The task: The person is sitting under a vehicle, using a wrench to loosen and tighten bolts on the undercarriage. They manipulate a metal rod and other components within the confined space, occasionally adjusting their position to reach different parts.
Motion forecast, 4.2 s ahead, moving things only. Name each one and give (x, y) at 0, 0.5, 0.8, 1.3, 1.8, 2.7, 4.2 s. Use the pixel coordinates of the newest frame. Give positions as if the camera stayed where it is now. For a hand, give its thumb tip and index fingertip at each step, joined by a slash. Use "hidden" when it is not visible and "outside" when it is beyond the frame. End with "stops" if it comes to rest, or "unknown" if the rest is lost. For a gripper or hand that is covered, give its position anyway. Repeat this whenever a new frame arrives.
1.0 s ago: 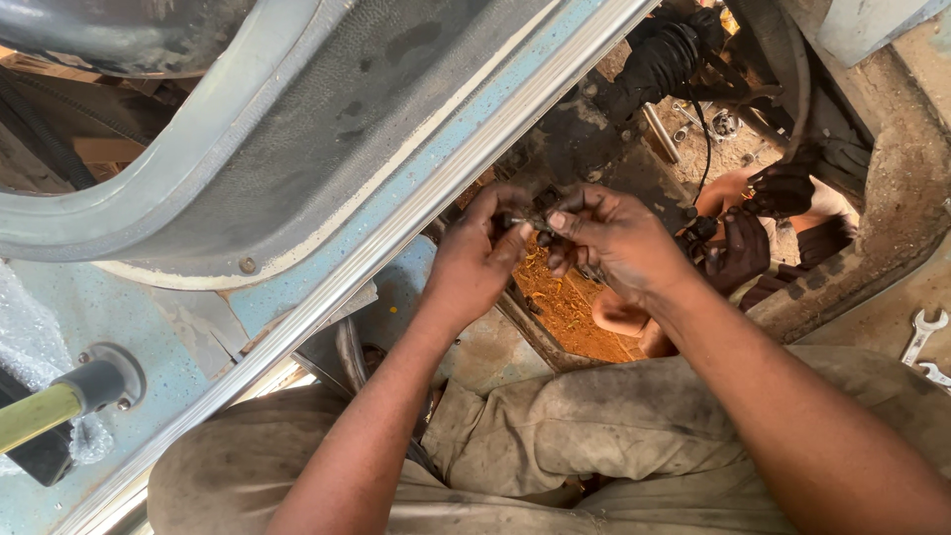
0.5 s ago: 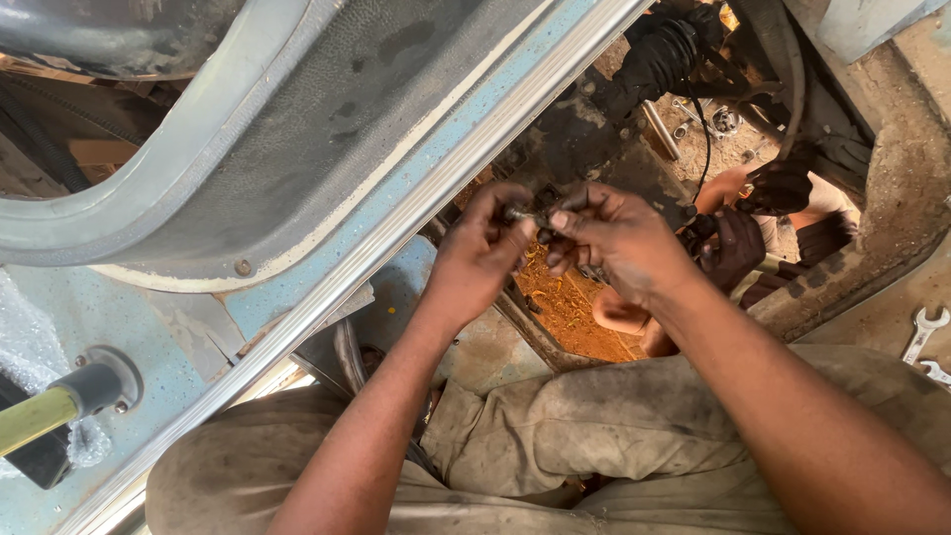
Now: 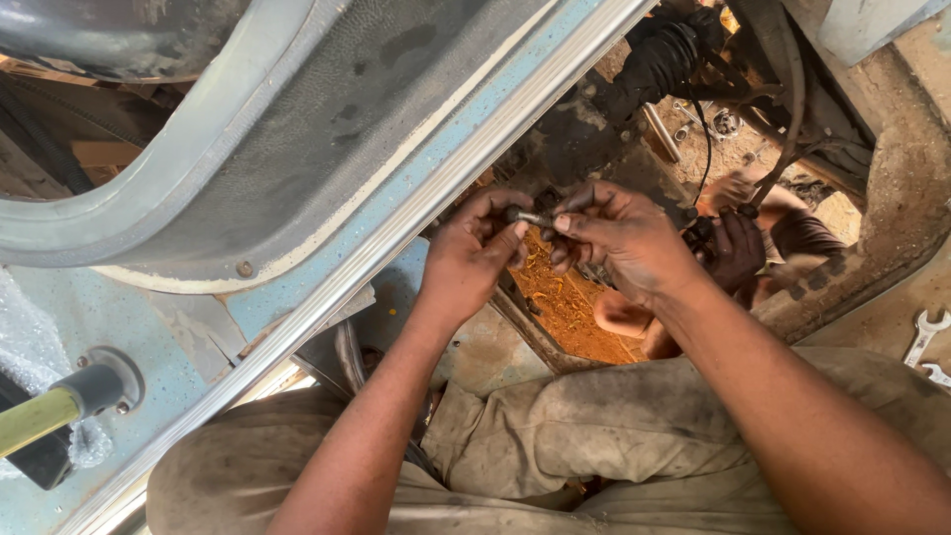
small metal bolt: (532, 218) (525, 216) (548, 219) (596, 223) (629, 168) (667, 106) (675, 100)
left hand: (526, 225)/(525, 210) (500, 216)/(499, 206) (533, 166)/(527, 146) (663, 28)/(660, 8) (655, 42)/outside (654, 104)/(672, 30) (651, 106)/(676, 32)
right hand: (563, 225)/(561, 219) (555, 251)/(555, 234) (565, 295)/(570, 269) (606, 276)/(595, 250) (616, 277)/(599, 244) (686, 116)/(681, 107) (684, 92)/(675, 85)

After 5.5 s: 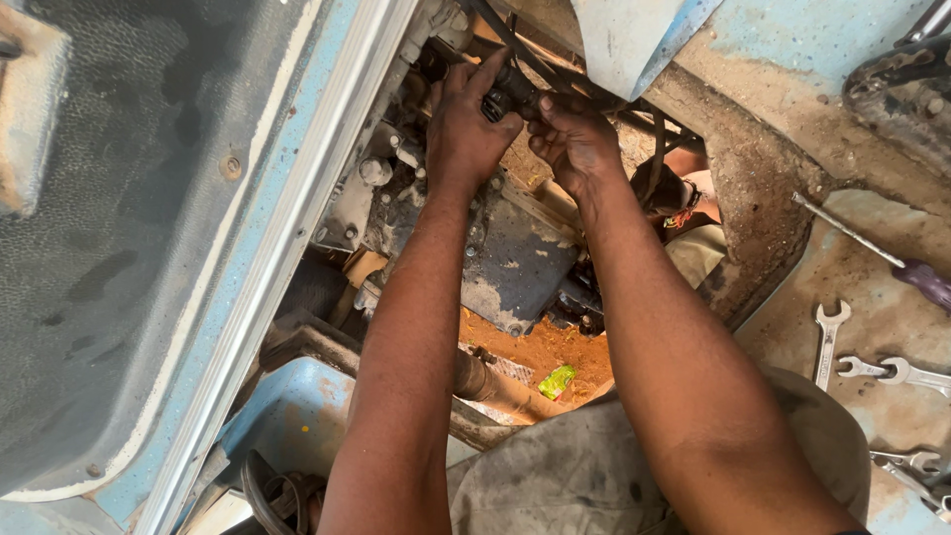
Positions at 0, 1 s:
right hand: (541, 101)/(539, 99) (554, 78)/(535, 116)

